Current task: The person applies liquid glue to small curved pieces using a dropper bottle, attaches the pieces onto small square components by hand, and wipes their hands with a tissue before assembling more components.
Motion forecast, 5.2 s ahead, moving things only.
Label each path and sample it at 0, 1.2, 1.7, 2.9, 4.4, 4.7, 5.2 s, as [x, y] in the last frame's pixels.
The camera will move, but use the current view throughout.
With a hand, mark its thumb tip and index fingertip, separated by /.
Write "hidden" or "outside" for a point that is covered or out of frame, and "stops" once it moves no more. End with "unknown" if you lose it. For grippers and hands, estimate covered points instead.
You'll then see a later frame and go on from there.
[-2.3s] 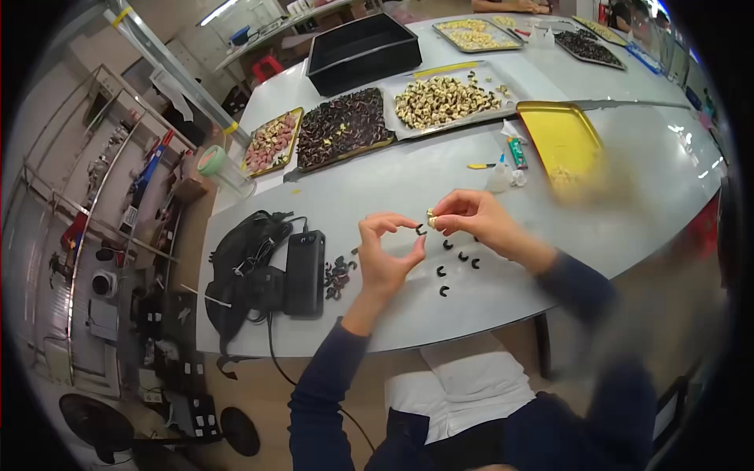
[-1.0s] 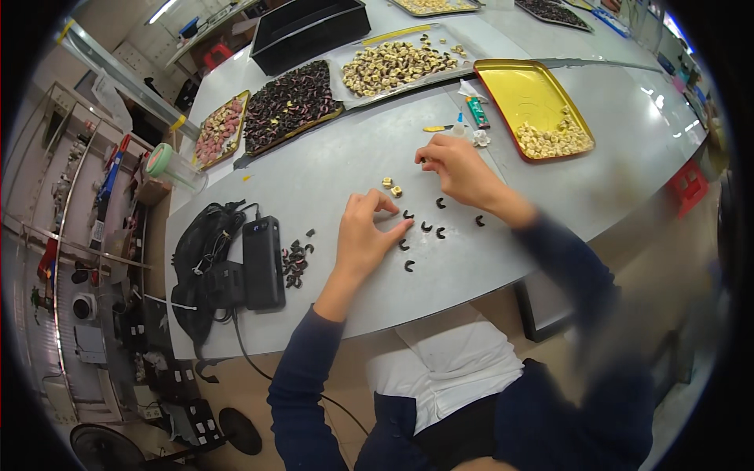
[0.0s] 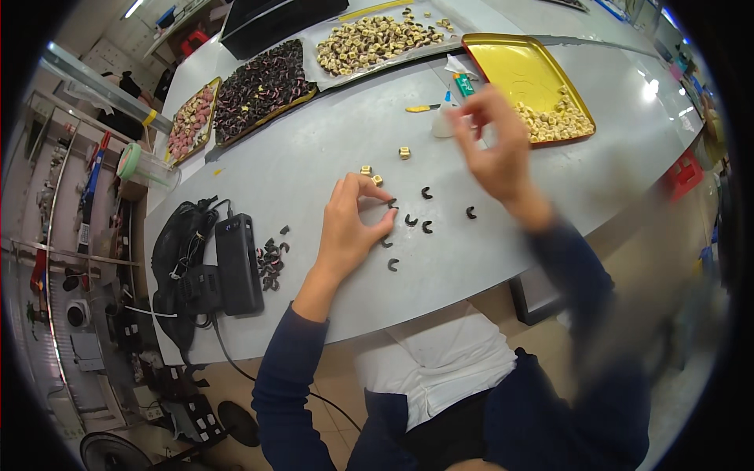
glue dropper bottle with blue tip: [444, 121] [415, 130] [422, 136] [421, 136] [414, 145] [448, 96] [432, 119]
small black curved piece: [391, 204] [383, 210] [402, 216] [394, 200] stops
left hand: [390, 212]/[374, 193] [378, 216]/[350, 199] [384, 216]/[360, 199] [393, 209]/[379, 186] [392, 209]/[377, 184] stops
right hand: [445, 131]/[453, 112] [415, 124]/[411, 125] [410, 137]/[412, 131] [413, 128]/[415, 126] [406, 143]/[411, 136] [445, 89]/[447, 86] [433, 129]/[440, 103]

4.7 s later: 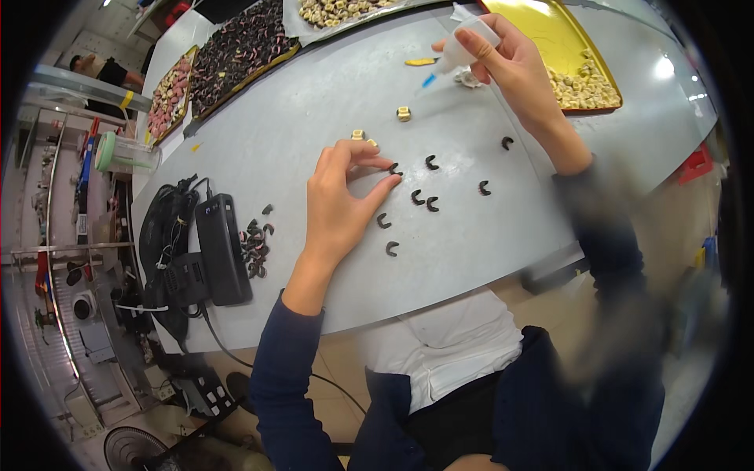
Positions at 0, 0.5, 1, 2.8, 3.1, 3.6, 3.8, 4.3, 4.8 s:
glue dropper bottle with blue tip: [464, 46] [437, 76] stops
small cream square component: hidden hidden hidden [355, 152] [361, 156] [362, 158] [374, 155] [390, 112] [373, 131]
small black curved piece: [395, 170] [389, 172] [380, 165] [347, 158] [354, 160] [356, 162] [368, 158] hidden hidden
left hand: [392, 180]/[374, 152] [390, 178]/[368, 149] [382, 173]/[350, 147] [355, 168]/[308, 156] [362, 171]/[314, 161] [365, 174]/[318, 173] [372, 171]/[330, 162] [341, 151]/[337, 147] [331, 148]/[327, 140]
right hand: [455, 40]/[456, 37] [439, 86]/[448, 57] [542, 66]/[538, 59] [369, 149]/[363, 141] [372, 149]/[366, 143] [374, 156]/[370, 150] [383, 147]/[373, 140] [401, 116]/[385, 109] [416, 125]/[402, 108]

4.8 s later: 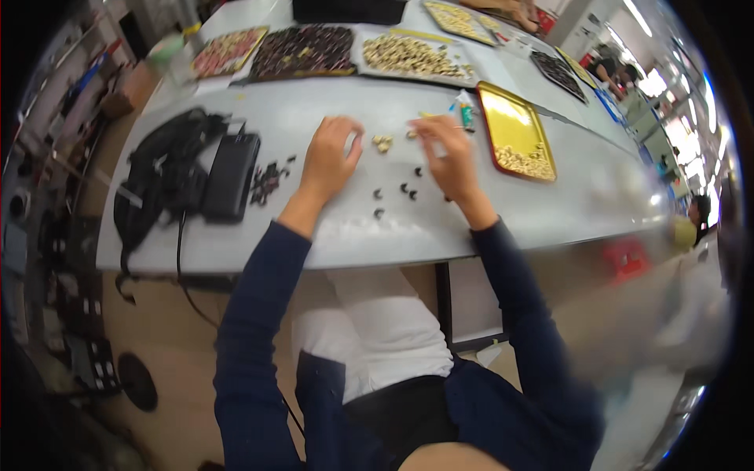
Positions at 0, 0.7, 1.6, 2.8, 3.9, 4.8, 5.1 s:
white tissue: hidden hidden hidden [469, 257] [570, 438] hidden hidden
left hand: [358, 140]/[359, 133] [349, 115]/[345, 114] [343, 152]/[343, 148] [437, 257]/[437, 220] outside outside [380, 465]/outside
right hand: [422, 142]/[418, 129] [425, 212]/[425, 205] [418, 245]/[420, 234] [515, 253]/[505, 242] [602, 464]/outside outside outside

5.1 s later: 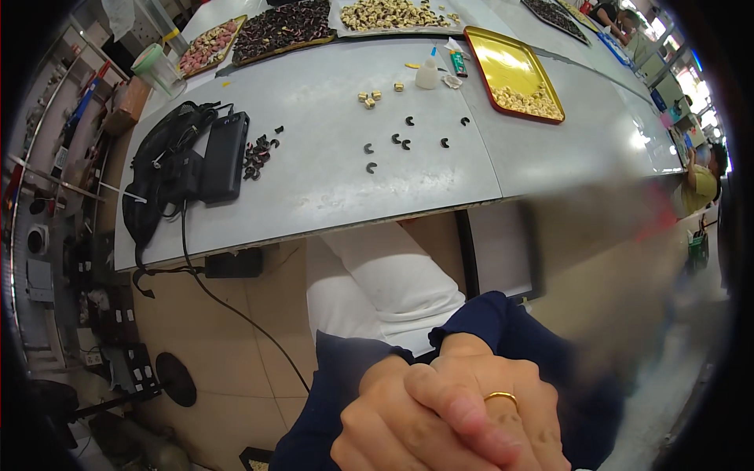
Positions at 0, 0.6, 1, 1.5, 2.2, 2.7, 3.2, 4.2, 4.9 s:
white tissue: hidden outside [565, 468] outside outside outside [589, 457] [515, 445] [519, 434]
left hand: [357, 440]/outside outside/[431, 459] outside outside outside outside outside [491, 430]/[503, 431] [461, 461]/outside

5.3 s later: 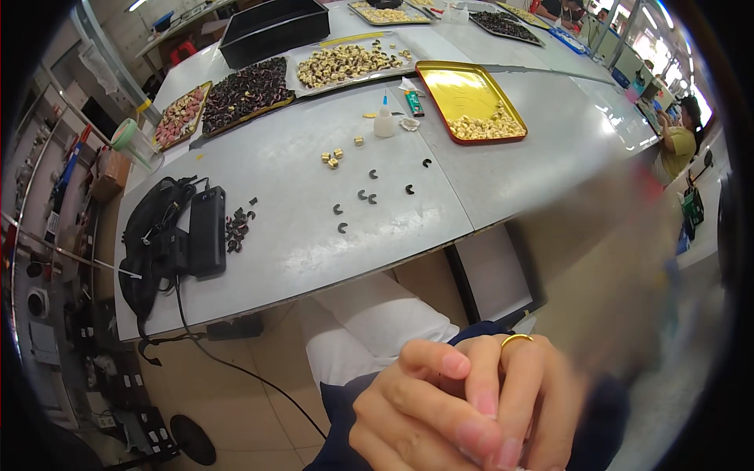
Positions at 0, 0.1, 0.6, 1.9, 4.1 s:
white tissue: [477, 460] [476, 465] [462, 433] [478, 469] [412, 424]
left hand: [410, 448]/[439, 453] [411, 450]/[442, 453] outside/[431, 456] outside [346, 450]/[400, 458]
right hand: outside [534, 468]/outside outside outside [474, 413]/[486, 428]

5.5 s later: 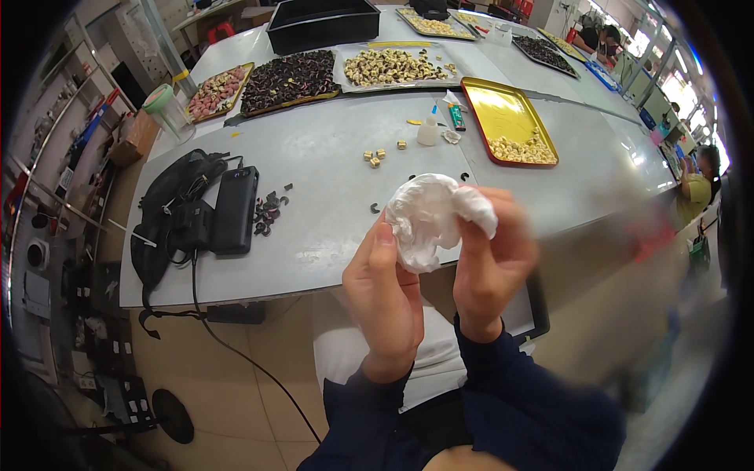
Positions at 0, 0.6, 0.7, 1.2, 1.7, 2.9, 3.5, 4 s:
white tissue: [431, 215] [394, 194] [405, 191] [420, 218] [464, 305] hidden hidden hidden
left hand: [379, 233]/[404, 198] [346, 241]/[392, 183] [367, 241]/[394, 182] [406, 230]/[390, 201] [424, 335]/[413, 296] outside unknown
right hand: [460, 219]/[470, 197] [413, 234]/[401, 195] [427, 219]/[419, 186] [438, 233]/[436, 211] [502, 306]/[493, 277] [650, 317]/[636, 332] [501, 192]/[492, 184] [493, 190]/[484, 184]

